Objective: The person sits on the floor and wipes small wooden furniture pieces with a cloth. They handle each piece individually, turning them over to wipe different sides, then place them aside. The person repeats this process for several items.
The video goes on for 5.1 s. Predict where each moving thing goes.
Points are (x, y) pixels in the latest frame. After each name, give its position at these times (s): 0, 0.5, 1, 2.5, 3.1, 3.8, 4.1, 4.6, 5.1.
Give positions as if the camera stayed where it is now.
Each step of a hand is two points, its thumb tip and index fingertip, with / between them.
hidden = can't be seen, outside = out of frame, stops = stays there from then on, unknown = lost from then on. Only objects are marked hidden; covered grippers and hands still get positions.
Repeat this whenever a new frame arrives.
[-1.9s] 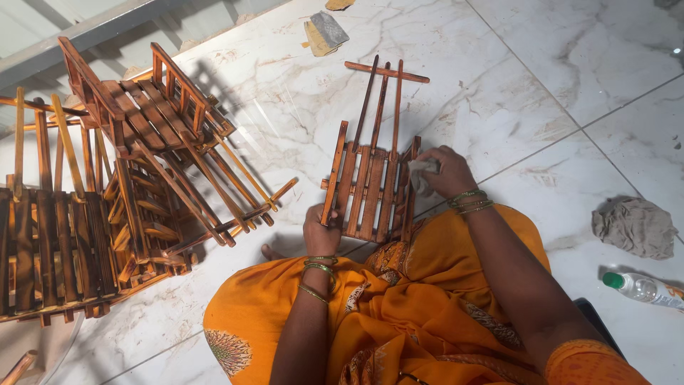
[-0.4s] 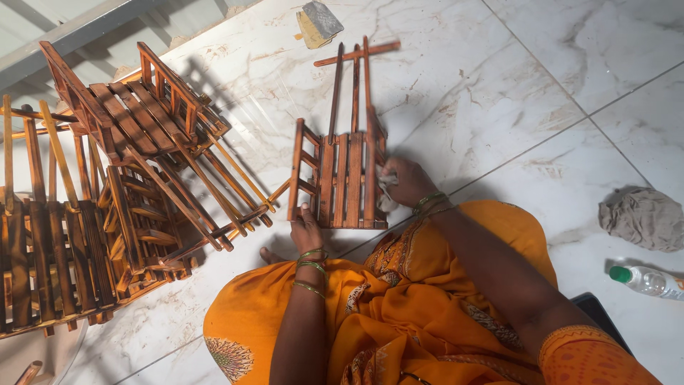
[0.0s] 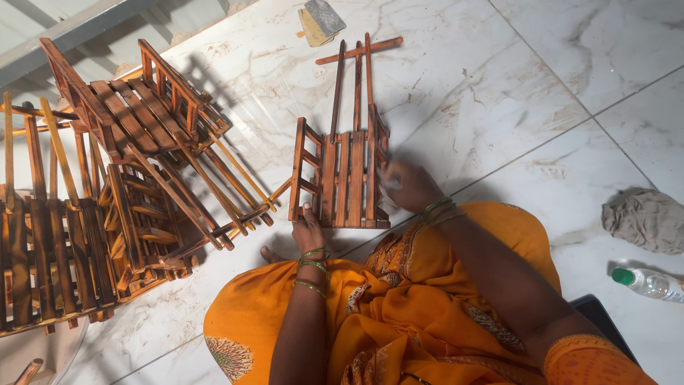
small wooden toy cart: (347, 158) (347, 150) (371, 153) (367, 167) (374, 158) (368, 150) (359, 150) (367, 146) (365, 145)
small grey wiping cloth: (389, 184) (396, 166) (389, 193) (372, 158) (385, 126) (402, 140) (392, 141) (350, 186) (353, 188)
left hand: (305, 202)/(306, 212) (311, 198)/(327, 212) (318, 200)/(303, 206) (320, 193)/(338, 208) (316, 194)/(333, 209) (310, 187)/(328, 201) (305, 188)/(326, 198) (308, 186)/(332, 191) (310, 193)/(328, 191)
right hand: (387, 188)/(389, 176) (391, 174)/(387, 160) (381, 199)/(382, 175) (389, 159)/(372, 148) (401, 138)/(382, 130) (409, 154)/(397, 139) (403, 156)/(387, 146) (362, 200)/(347, 190) (361, 197)/(349, 189)

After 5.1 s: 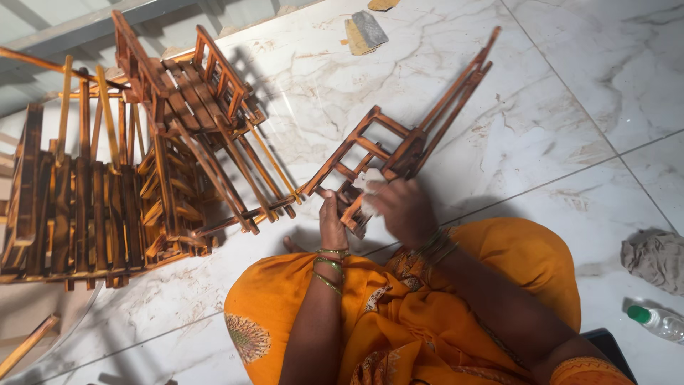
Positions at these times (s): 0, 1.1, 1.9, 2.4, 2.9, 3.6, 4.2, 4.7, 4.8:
small grey wiping cloth: (373, 195) (386, 201) (397, 228) (394, 216) (395, 220) (389, 224) (420, 183) (410, 203) (429, 177)
left hand: (327, 195)/(344, 196) (340, 207)/(338, 196) (338, 210)/(338, 199) (337, 211)/(337, 199) (337, 211)/(337, 200) (342, 210)/(343, 199) stops
right hand: (380, 204)/(370, 195) (392, 205)/(388, 193) (396, 219)/(392, 209) (396, 213)/(388, 206) (396, 221)/(397, 216) (388, 213)/(389, 204) (411, 185)/(417, 178) (409, 186)/(415, 174) (418, 173)/(428, 161)

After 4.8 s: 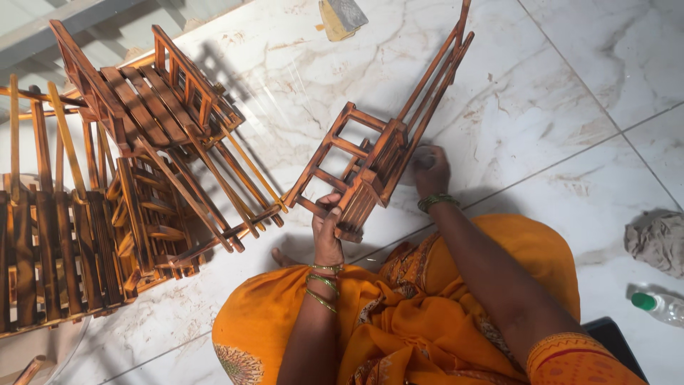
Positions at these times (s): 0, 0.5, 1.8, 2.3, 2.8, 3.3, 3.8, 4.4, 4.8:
small wooden toy cart: (376, 157) (377, 161) (377, 145) (376, 140) stops
small grey wiping cloth: (423, 161) (419, 159) (367, 201) (360, 212) (368, 200) (368, 203) (372, 197) (364, 210) (378, 206)
left hand: (336, 209)/(337, 199) (337, 217)/(336, 203) (342, 200)/(343, 186) (336, 197)/(346, 191) (337, 199)/(343, 184) (337, 197)/(343, 182) (337, 199)/(342, 184) stops
right hand: (412, 157)/(421, 145) (408, 160)/(418, 151) (373, 209)/(367, 193) (371, 220)/(363, 202) (373, 205)/(370, 178) (372, 210)/(365, 184) (375, 198)/(376, 180) (366, 218)/(363, 205) (380, 208)/(382, 197)

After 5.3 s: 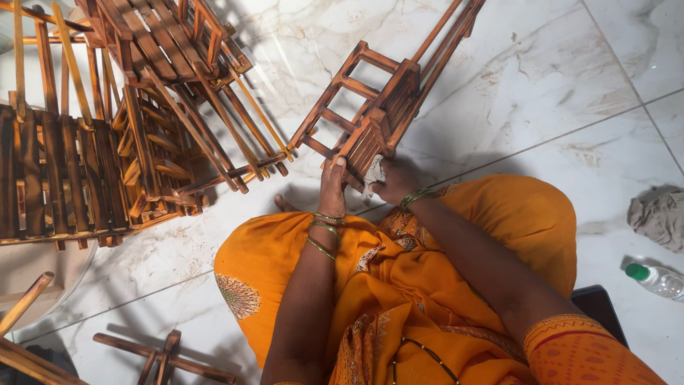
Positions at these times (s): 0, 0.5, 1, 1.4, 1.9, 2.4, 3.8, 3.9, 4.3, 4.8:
small wooden toy cart: (386, 98) (385, 97) (385, 98) (381, 100) (380, 99) (371, 100) (338, 140) stops
small grey wiping cloth: (374, 174) (364, 182) (367, 175) (366, 191) (362, 186) (387, 146) (438, 90) (437, 101) (386, 133) (358, 142)
left hand: (338, 158)/(347, 150) (339, 155)/(347, 153) (339, 160)/(350, 155) (333, 159)/(347, 152) (332, 158)/(344, 152) (346, 164)/(330, 156) (322, 152)/(331, 129) stops
right hand: (376, 183)/(384, 168) (367, 187)/(366, 165) (369, 184)/(368, 166) (377, 199)/(369, 182) (370, 190)/(361, 170) (392, 150)/(397, 133) (450, 95)/(454, 77) (452, 100)/(455, 89) (399, 125)/(398, 110) (369, 141)/(361, 128)

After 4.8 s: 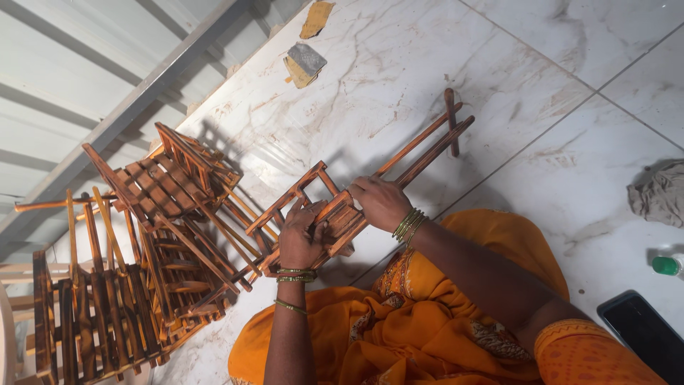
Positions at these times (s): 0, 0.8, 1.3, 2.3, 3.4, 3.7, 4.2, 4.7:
small wooden toy cart: (335, 209) (336, 208) (337, 208) (342, 203) (343, 197) stops
small grey wiping cloth: (358, 201) (369, 188) (360, 196) (437, 136) (399, 183) (434, 137) (415, 162) (387, 191)
left hand: (325, 225)/(325, 203) (328, 225)/(326, 203) (328, 224)/(328, 204) (331, 218)/(331, 198) stops
right hand: (368, 196)/(357, 187) (382, 186)/(369, 178) (378, 199)/(365, 186) (439, 126)/(450, 110) (397, 178)/(399, 169) (432, 136)/(436, 124) (420, 174)/(413, 154) (385, 196)/(384, 184)

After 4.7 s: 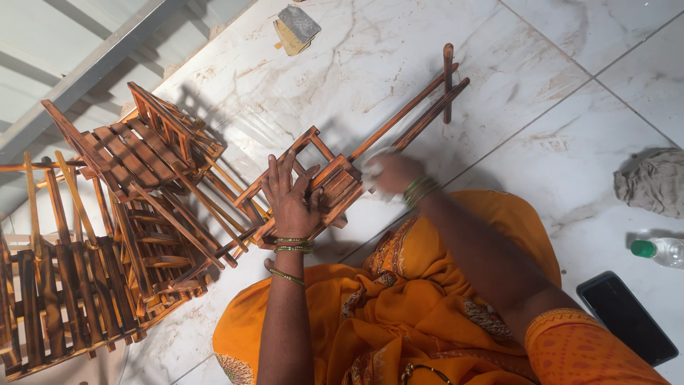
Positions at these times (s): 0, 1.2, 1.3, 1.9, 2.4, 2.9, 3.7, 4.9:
small grey wiping cloth: (375, 171) (369, 189) (389, 162) (382, 172) (374, 191) (378, 129) (372, 140) (504, 56)
right hand: (372, 177)/(371, 164) (368, 185)/(367, 166) (391, 161)/(389, 147) (379, 164)/(380, 149) (367, 184)/(367, 168) (386, 158)/(365, 128) (377, 162)/(354, 140) (482, 72)/(510, 35)

